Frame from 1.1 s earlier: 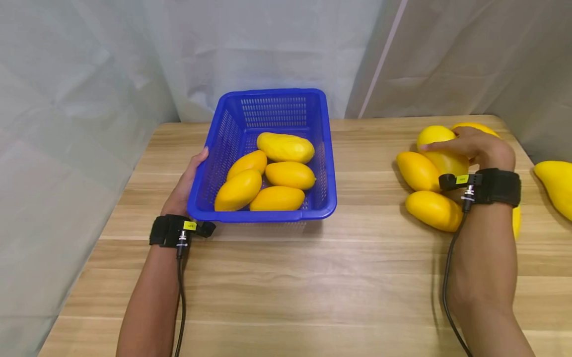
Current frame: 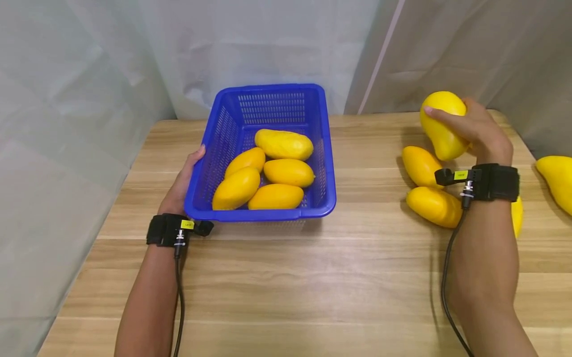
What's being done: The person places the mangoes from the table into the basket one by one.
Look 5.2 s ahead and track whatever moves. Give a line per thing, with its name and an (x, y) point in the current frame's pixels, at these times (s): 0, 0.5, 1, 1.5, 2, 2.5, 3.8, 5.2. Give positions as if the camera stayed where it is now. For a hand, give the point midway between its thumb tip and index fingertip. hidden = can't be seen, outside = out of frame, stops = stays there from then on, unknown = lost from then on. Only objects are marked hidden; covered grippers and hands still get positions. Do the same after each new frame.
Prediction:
large yellow mango: (444, 124) (439, 120) (437, 120) (434, 121) (435, 120) (432, 120) (419, 121) hidden
right hand: (432, 111) (427, 106) (424, 104) (421, 104) (421, 104) (416, 104) (403, 102) unknown

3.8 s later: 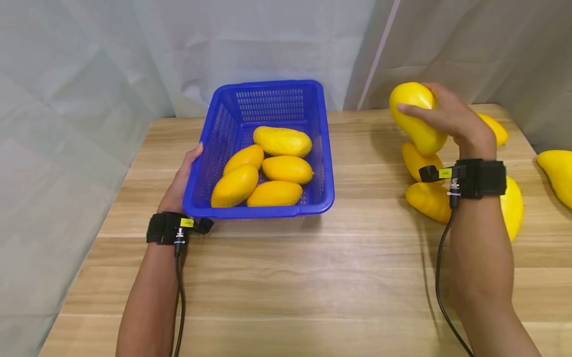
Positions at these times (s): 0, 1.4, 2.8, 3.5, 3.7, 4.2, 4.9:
large yellow mango: (417, 117) hidden (399, 117) (395, 119) (394, 119) (392, 119) (386, 123)

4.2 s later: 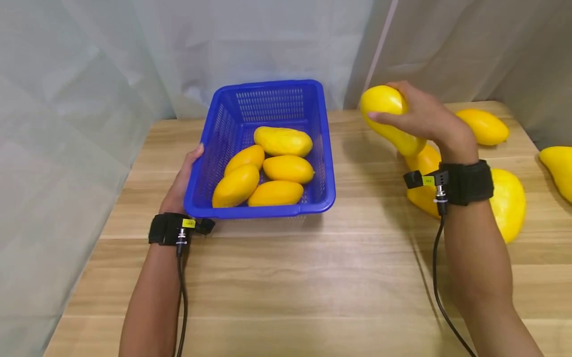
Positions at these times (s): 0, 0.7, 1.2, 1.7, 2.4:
large yellow mango: (391, 118) (385, 121) (383, 122) (380, 122) (365, 123)
right hand: (373, 97) (366, 99) (364, 101) (360, 102) (344, 105)

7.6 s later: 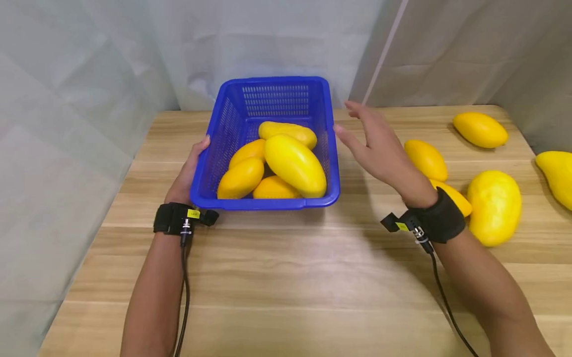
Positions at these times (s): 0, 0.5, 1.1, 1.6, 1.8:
small orange-yellow mango: (426, 161) (426, 161) (419, 157) stops
right hand: (331, 115) (378, 123) (401, 137) (400, 142) (400, 144)

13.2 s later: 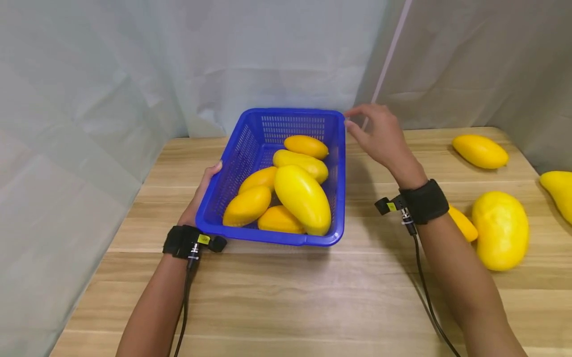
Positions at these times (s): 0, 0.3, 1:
right hand: (338, 119) (355, 111) (384, 102)

